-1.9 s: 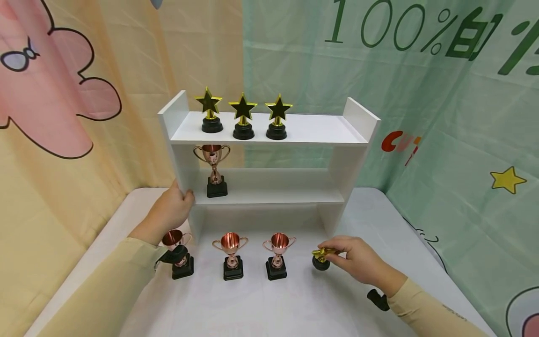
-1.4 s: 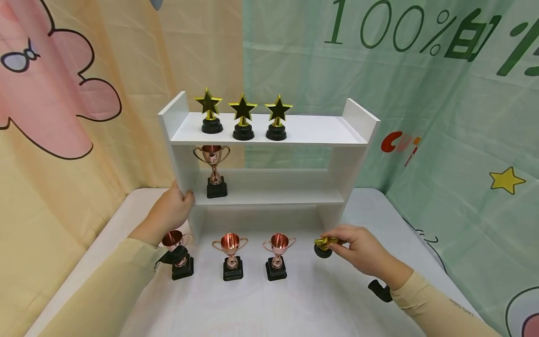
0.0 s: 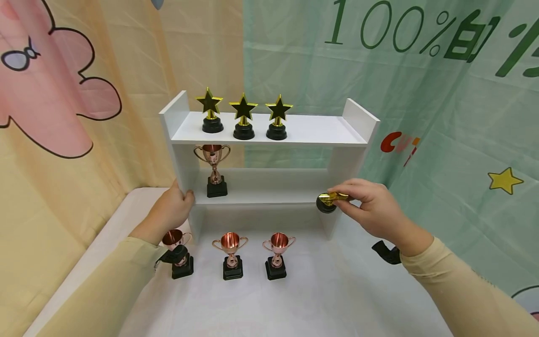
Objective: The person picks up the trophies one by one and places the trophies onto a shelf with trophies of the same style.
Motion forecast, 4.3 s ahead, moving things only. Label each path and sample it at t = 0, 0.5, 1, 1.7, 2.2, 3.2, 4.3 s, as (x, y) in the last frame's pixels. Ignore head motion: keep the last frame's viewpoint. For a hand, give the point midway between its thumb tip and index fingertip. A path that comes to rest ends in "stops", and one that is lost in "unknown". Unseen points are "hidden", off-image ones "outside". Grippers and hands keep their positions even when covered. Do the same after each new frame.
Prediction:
gold star trophy: (328, 201) (327, 175) (326, 132) (317, 115) (314, 118) stops
right hand: (333, 200) (332, 172) (332, 124) (321, 102) (316, 102) (311, 105) (309, 105)

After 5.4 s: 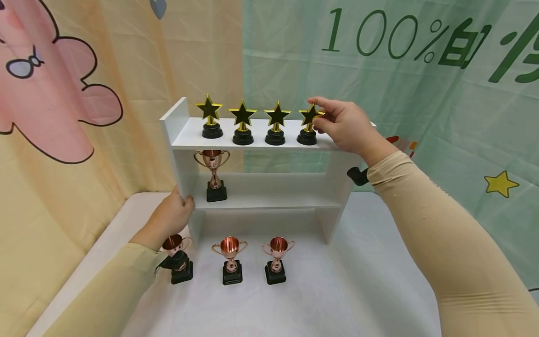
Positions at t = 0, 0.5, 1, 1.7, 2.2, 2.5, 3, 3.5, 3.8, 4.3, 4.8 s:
right hand: (308, 111) (309, 110) (324, 98) (322, 149) (288, 228) (278, 243) (275, 245) (275, 245) (274, 246) stops

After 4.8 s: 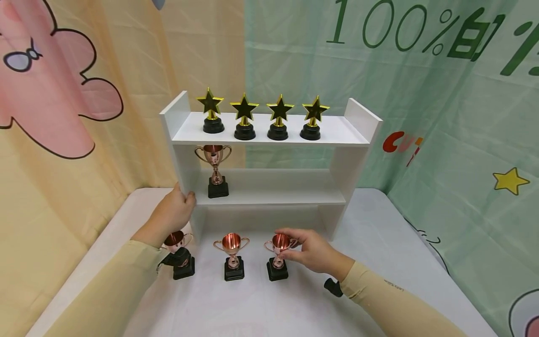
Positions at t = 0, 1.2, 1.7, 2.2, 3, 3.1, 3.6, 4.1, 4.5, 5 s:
copper cup trophy: (279, 256) (279, 256) (279, 256) (280, 245) (279, 227) (279, 224) (272, 211) (268, 196) (261, 191) (250, 181)
right hand: (275, 246) (276, 246) (276, 247) (278, 236) (278, 218) (277, 215) (271, 201) (266, 187) (258, 180) (246, 169)

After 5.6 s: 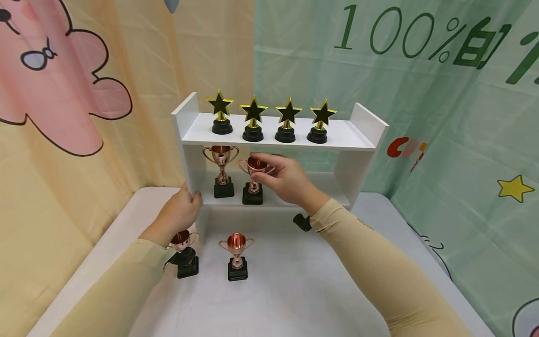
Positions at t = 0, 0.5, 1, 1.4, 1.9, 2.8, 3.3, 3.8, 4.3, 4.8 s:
right hand: (248, 166) (247, 165) (247, 164) (245, 163) (245, 161) (246, 159) (246, 160) (247, 162) (262, 164) (274, 197)

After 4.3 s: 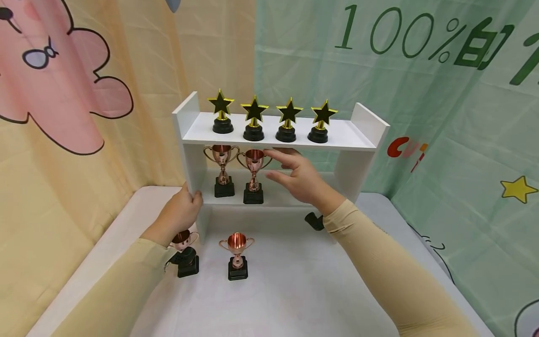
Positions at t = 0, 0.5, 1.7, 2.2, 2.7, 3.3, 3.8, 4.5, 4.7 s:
right hand: (263, 163) (274, 196) (239, 245) (233, 247) stops

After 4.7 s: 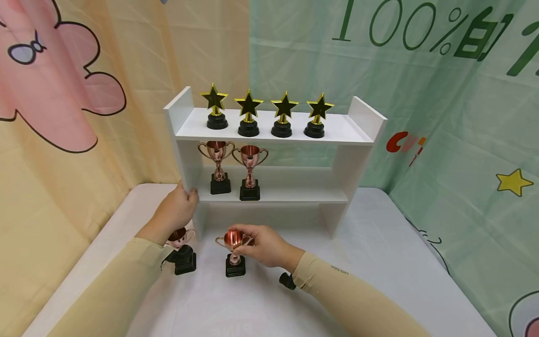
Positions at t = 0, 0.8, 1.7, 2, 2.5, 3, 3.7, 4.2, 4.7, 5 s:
copper cup trophy: (235, 253) (235, 253) (241, 249) (246, 246) (259, 240) (272, 233) (282, 218) (286, 205) (289, 194) (289, 198)
right hand: (227, 243) (226, 243) (234, 235) (240, 234) (254, 227) (267, 218) (278, 204) (284, 189) (286, 177) (286, 180)

